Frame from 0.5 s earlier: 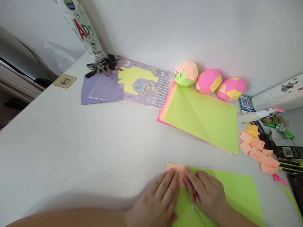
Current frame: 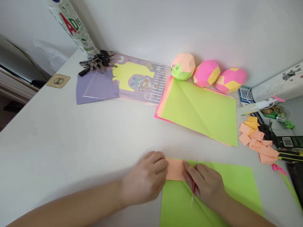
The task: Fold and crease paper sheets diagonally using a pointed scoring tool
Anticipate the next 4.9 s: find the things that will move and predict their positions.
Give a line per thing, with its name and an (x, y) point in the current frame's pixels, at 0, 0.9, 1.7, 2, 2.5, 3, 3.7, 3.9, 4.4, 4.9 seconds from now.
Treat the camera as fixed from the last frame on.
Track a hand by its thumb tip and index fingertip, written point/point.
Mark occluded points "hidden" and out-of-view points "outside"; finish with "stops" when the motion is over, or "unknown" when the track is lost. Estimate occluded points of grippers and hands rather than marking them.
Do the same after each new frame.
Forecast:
red pen-like scoring tool with a clear end: (194, 184) (194, 184) (230, 185) (214, 178) (211, 178) (209, 178) (209, 178) (209, 178) (219, 172) (215, 170)
left hand: (166, 171)/(167, 176) (168, 173)/(166, 177) (175, 190)/(185, 178) (176, 190)/(184, 177) (174, 191)/(184, 177) (174, 191)/(184, 177) (175, 190)/(183, 177) (174, 189)/(183, 177) (175, 186)/(181, 175) (181, 182)/(185, 172)
right hand: (187, 169)/(184, 163) (187, 170)/(184, 163) (214, 167)/(195, 165) (199, 165)/(196, 169) (194, 164)/(198, 171) (193, 164)/(196, 171) (193, 165)/(196, 172) (193, 165)/(197, 173) (202, 158)/(206, 164) (200, 160)/(205, 166)

